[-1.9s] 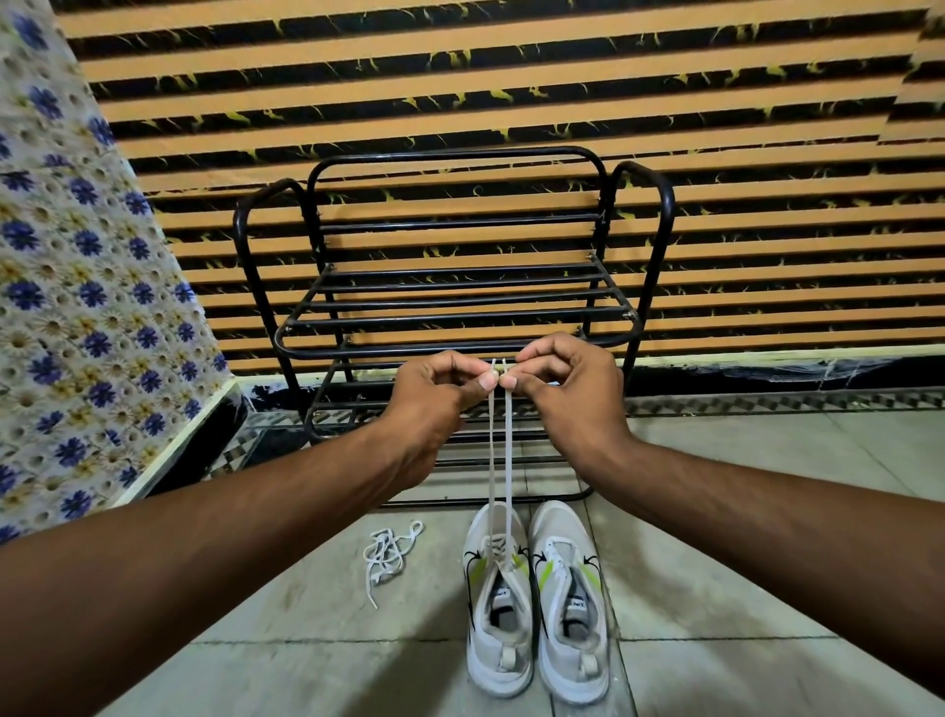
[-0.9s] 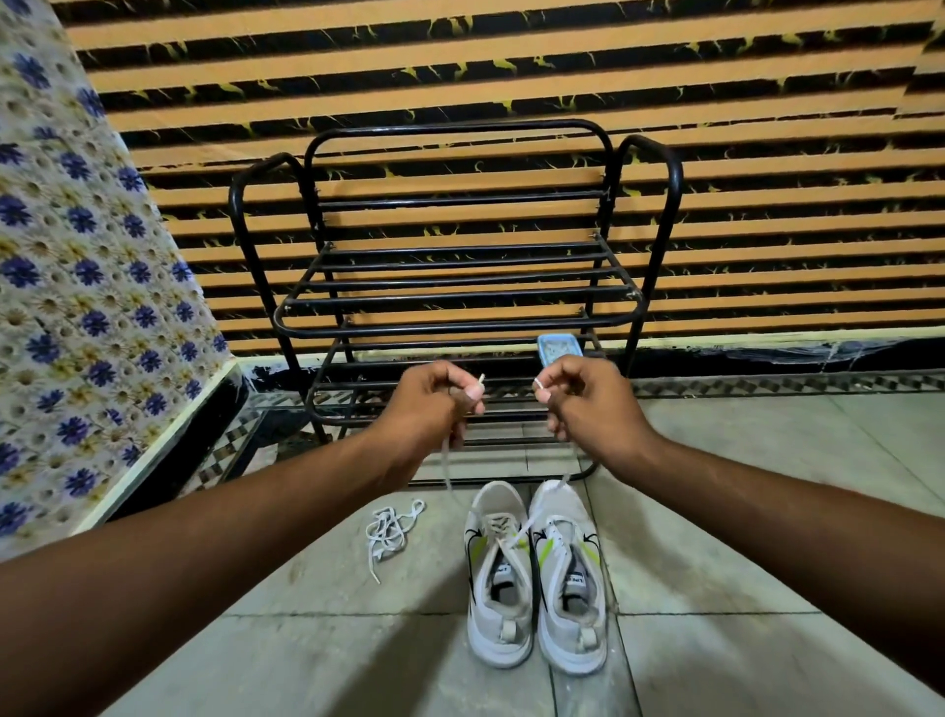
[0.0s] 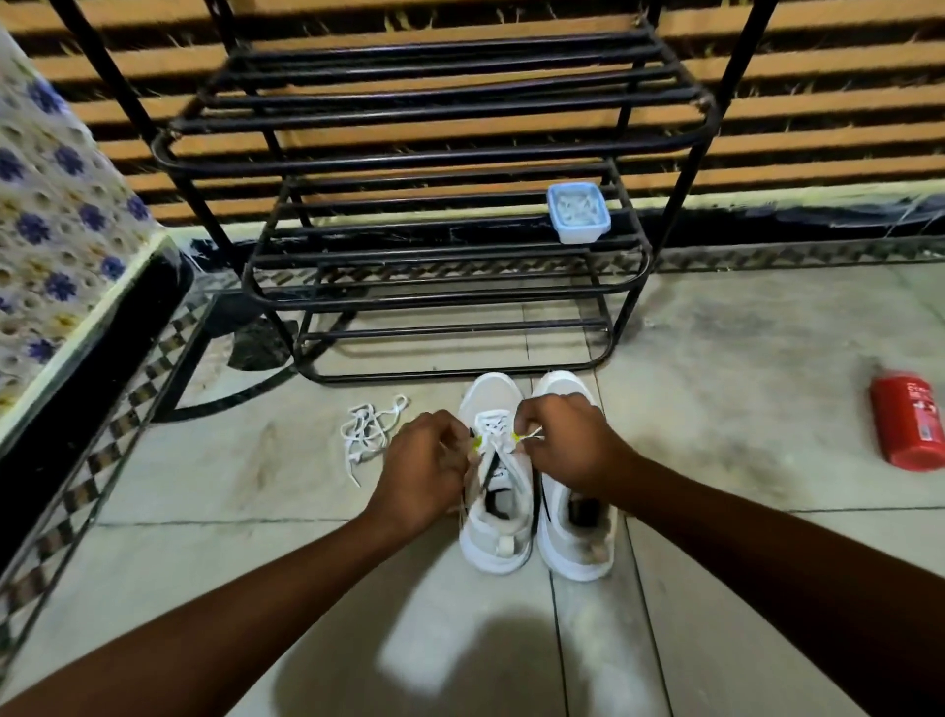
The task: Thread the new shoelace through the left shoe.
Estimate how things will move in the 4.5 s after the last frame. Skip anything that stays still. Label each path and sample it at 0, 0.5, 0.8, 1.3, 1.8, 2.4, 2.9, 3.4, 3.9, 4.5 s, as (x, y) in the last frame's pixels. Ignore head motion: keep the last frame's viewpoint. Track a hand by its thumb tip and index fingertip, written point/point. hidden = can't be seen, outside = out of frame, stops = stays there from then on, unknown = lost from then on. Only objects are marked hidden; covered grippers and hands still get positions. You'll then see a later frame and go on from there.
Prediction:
white shoelace: (496, 436) (483, 450) (464, 458) (458, 455) (497, 425) (498, 413) (496, 419) (493, 418) (496, 423) (494, 442)
left hand: (467, 456)/(471, 446) (458, 421)/(468, 407) (433, 413)/(432, 420) (418, 411)/(416, 426) (482, 377)/(490, 397) (497, 409)/(490, 417) (476, 414)/(492, 405) (490, 386)/(489, 408) (488, 403)/(478, 405) (401, 429)/(397, 438)
right hand: (522, 446)/(517, 437) (510, 469)/(508, 457) (471, 460)/(470, 441) (473, 452)/(490, 456) (525, 387)/(512, 388) (502, 401)/(497, 398) (510, 419)/(510, 413) (510, 411)/(514, 410) (519, 418)/(524, 419) (572, 438)/(587, 451)

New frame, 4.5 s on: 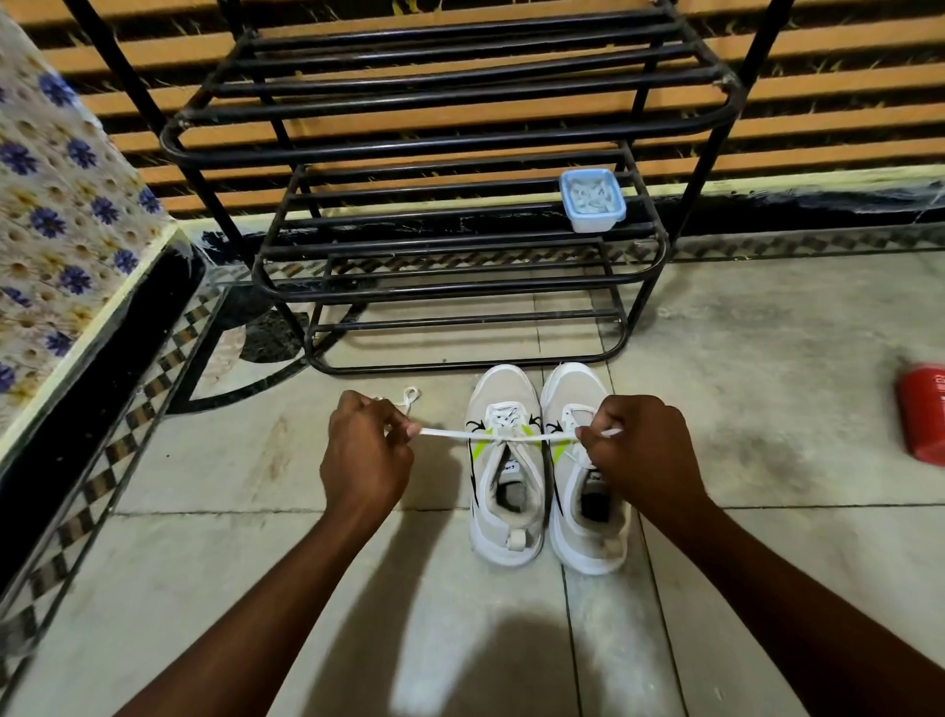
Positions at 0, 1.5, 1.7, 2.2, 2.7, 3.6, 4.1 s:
white shoelace: (505, 435) (503, 438) (500, 430) (506, 412) (501, 420) (499, 427) (508, 414)
left hand: (412, 421)/(408, 430) (413, 438)/(407, 453) (447, 410)/(459, 425) (492, 409)/(497, 395) (511, 423)/(499, 403) (438, 397)/(452, 400) (490, 386)/(489, 394)
right hand: (584, 431)/(600, 444) (576, 442)/(594, 459) (546, 410)/(561, 444) (531, 398)/(521, 394) (526, 419)/(504, 415) (561, 412)/(548, 405) (542, 405)/(521, 396)

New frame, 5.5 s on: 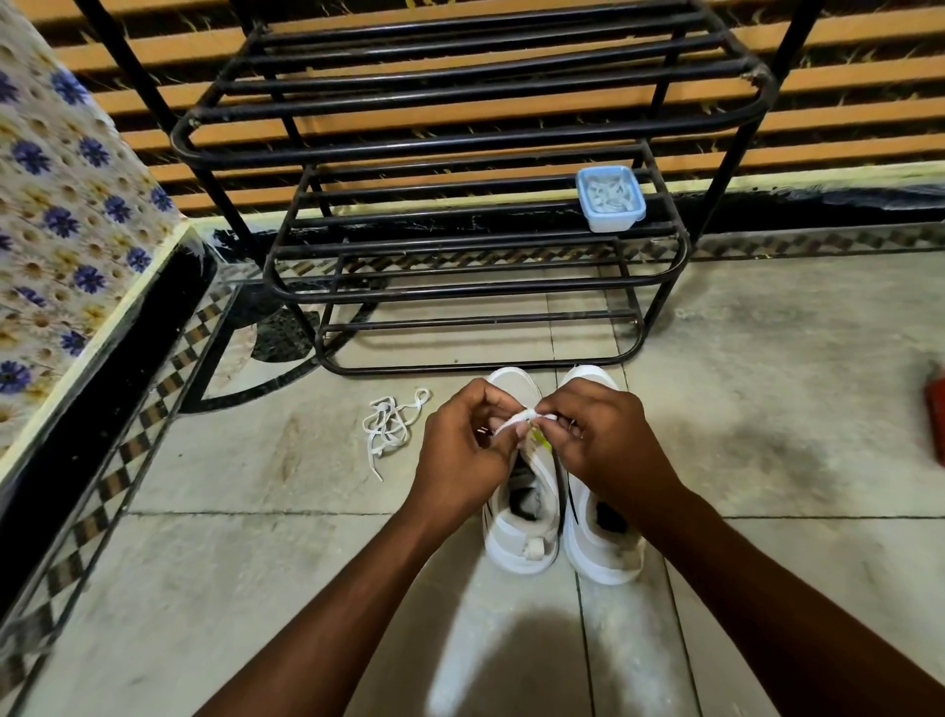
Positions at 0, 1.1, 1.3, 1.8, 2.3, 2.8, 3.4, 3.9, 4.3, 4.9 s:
white shoelace: (524, 420) (516, 421) (515, 427) (514, 444) (516, 446) (514, 446) (513, 447) (509, 443) (491, 442) (479, 439)
white sneaker with neon accents: (520, 472) (520, 472) (520, 472) (520, 472) (520, 472) (520, 472) (520, 472) (515, 469) (495, 470) (493, 471)
left hand: (518, 425)/(517, 418) (484, 429)/(494, 414) (459, 432)/(475, 425) (437, 461)/(440, 445) (428, 467)/(420, 446) (418, 450)/(423, 445) (412, 452)/(419, 449) (513, 489)/(485, 454) (481, 457)/(450, 445) (367, 461)/(372, 476)
right hand: (545, 418)/(542, 409) (559, 412)/(554, 419) (580, 423)/(576, 426) (623, 448)/(616, 436) (628, 440)/(631, 441) (630, 445)/(635, 445) (636, 444)/(639, 446) (537, 487)/(536, 461) (505, 473)/(523, 463) (491, 468)/(500, 436)

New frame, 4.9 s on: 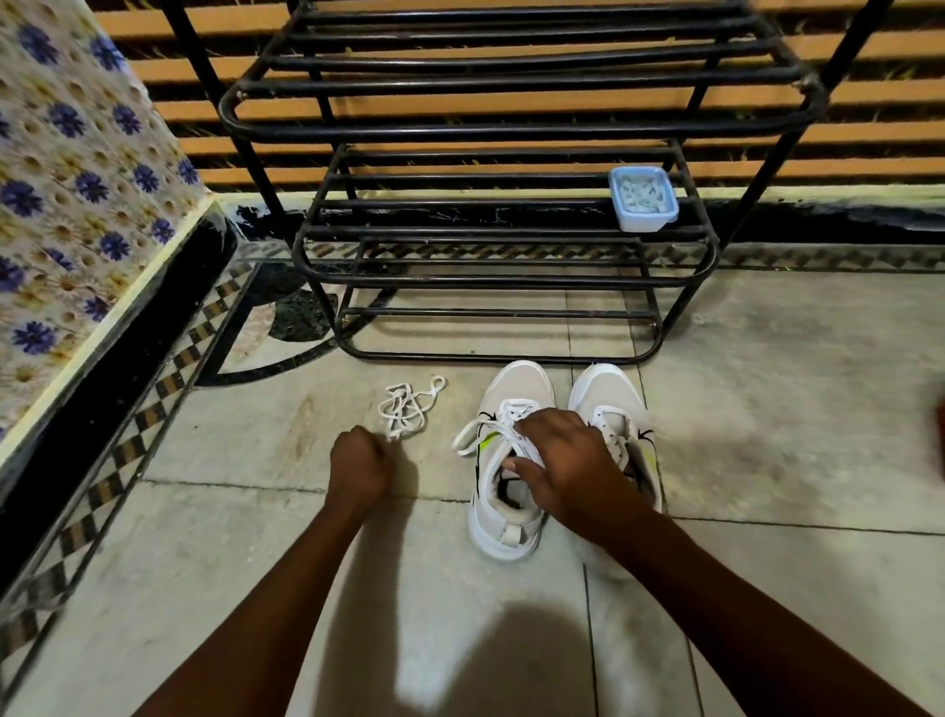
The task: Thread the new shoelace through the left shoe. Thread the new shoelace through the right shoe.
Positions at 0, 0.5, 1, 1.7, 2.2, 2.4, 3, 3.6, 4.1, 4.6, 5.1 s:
white shoelace: (405, 409) (450, 422) (443, 479) (460, 517) (454, 548) (418, 521) (408, 523) (420, 524) (432, 532) (431, 542) (479, 570)
left hand: (384, 444)/(387, 459) (379, 357)/(380, 352) (441, 456)/(453, 460) (484, 481)/(495, 479) (481, 497)/(487, 438) (397, 442)/(411, 471) (400, 471)/(416, 488) (416, 474)/(419, 493) (423, 548)/(427, 553) (418, 560)/(412, 546) (475, 591)/(461, 581)
right hand: (511, 458)/(520, 427) (481, 417)/(481, 429) (472, 438)/(463, 441) (501, 440)/(492, 441) (495, 438)/(482, 442) (524, 432)/(511, 434) (550, 447)/(527, 450) (571, 454)/(550, 462) (549, 494)/(531, 494) (540, 512)/(522, 510) (557, 475)/(546, 473)

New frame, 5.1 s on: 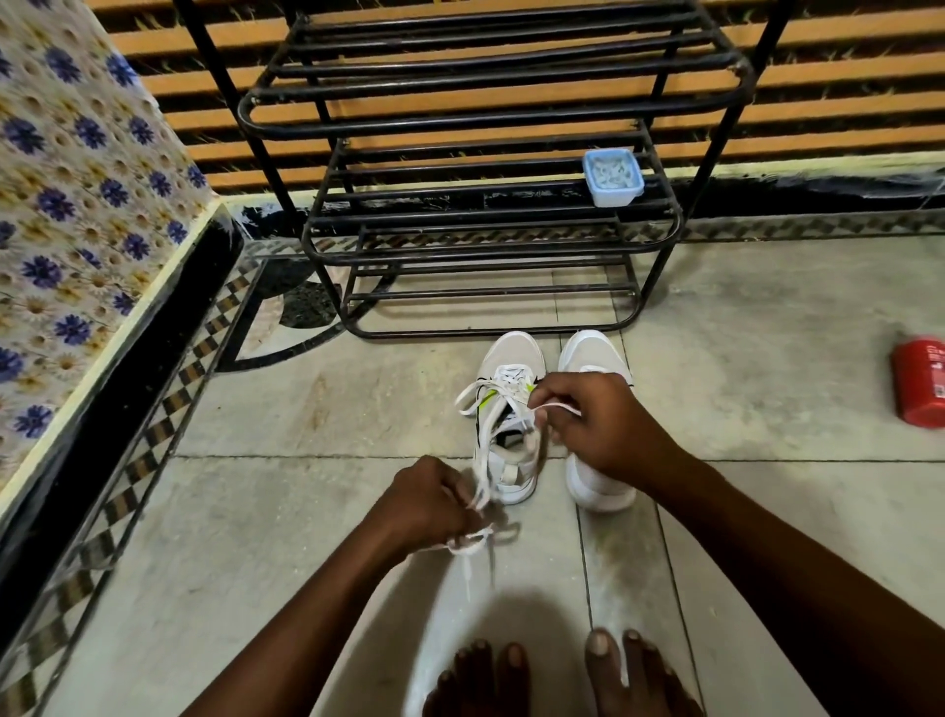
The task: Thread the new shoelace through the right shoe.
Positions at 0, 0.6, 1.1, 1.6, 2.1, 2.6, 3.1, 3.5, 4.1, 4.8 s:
white shoelace: (481, 488) (595, 444) (598, 467) (577, 470) (568, 462) (559, 466) (563, 467) (562, 468) (560, 473) (560, 482)
left hand: (480, 521)/(467, 514) (577, 458)/(575, 455) (586, 423)/(570, 386) (596, 412)/(592, 400) (605, 348)/(598, 362) (589, 370)/(601, 371) (587, 376)/(605, 381) (602, 390)/(608, 380) (600, 388)/(609, 376) (605, 390)/(612, 369)
right hand: (544, 413)/(535, 411) (637, 383)/(622, 380) (627, 392)/(616, 384) (635, 373)/(631, 373) (635, 403)/(639, 369) (616, 397)/(622, 398) (629, 396)/(624, 380) stops

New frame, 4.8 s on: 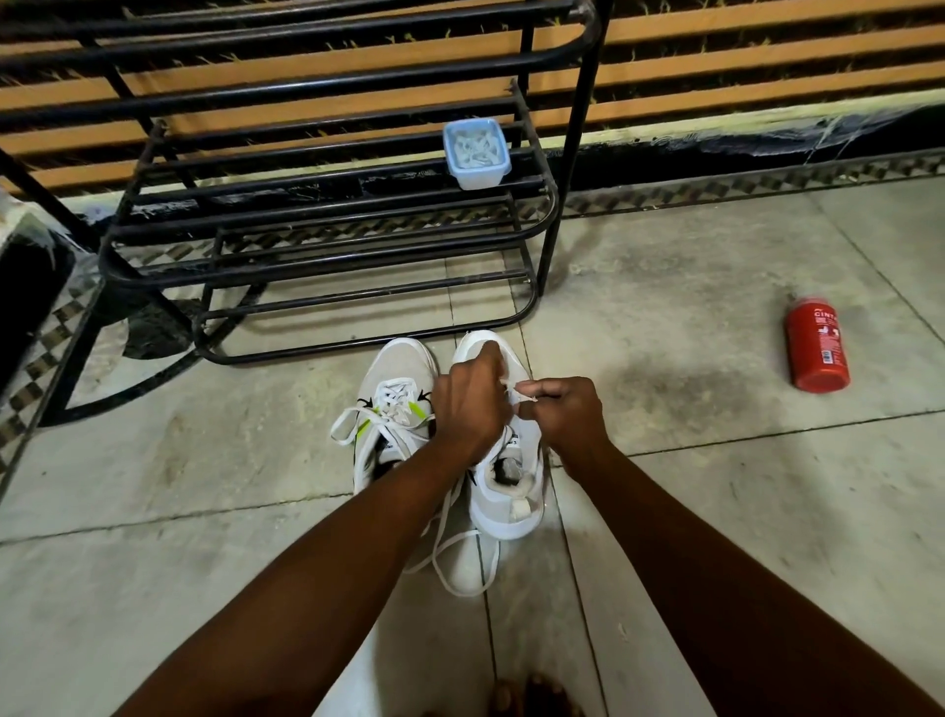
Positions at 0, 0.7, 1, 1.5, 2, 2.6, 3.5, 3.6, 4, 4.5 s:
white shoelace: (453, 510) (451, 506) (451, 506) (451, 506) (448, 507) (538, 375) (534, 373) (533, 373) (504, 360) (468, 298)
left hand: (497, 398)/(501, 374) (500, 402)/(496, 375) (491, 396)/(496, 375) (496, 393)/(494, 380) (492, 394)/(490, 382) (501, 395)/(492, 385) (497, 391)/(490, 385) (497, 389)/(494, 380) (492, 343)/(483, 332) (422, 303)/(417, 319)
right hand: (517, 410)/(517, 390) (516, 409)/(517, 392) (520, 407)/(523, 404) (527, 386)/(523, 382) (516, 389)/(515, 391) (684, 340)/(677, 324) (675, 339)/(663, 329) (631, 347)/(627, 336) (518, 387)/(501, 346) (533, 296)/(531, 305)

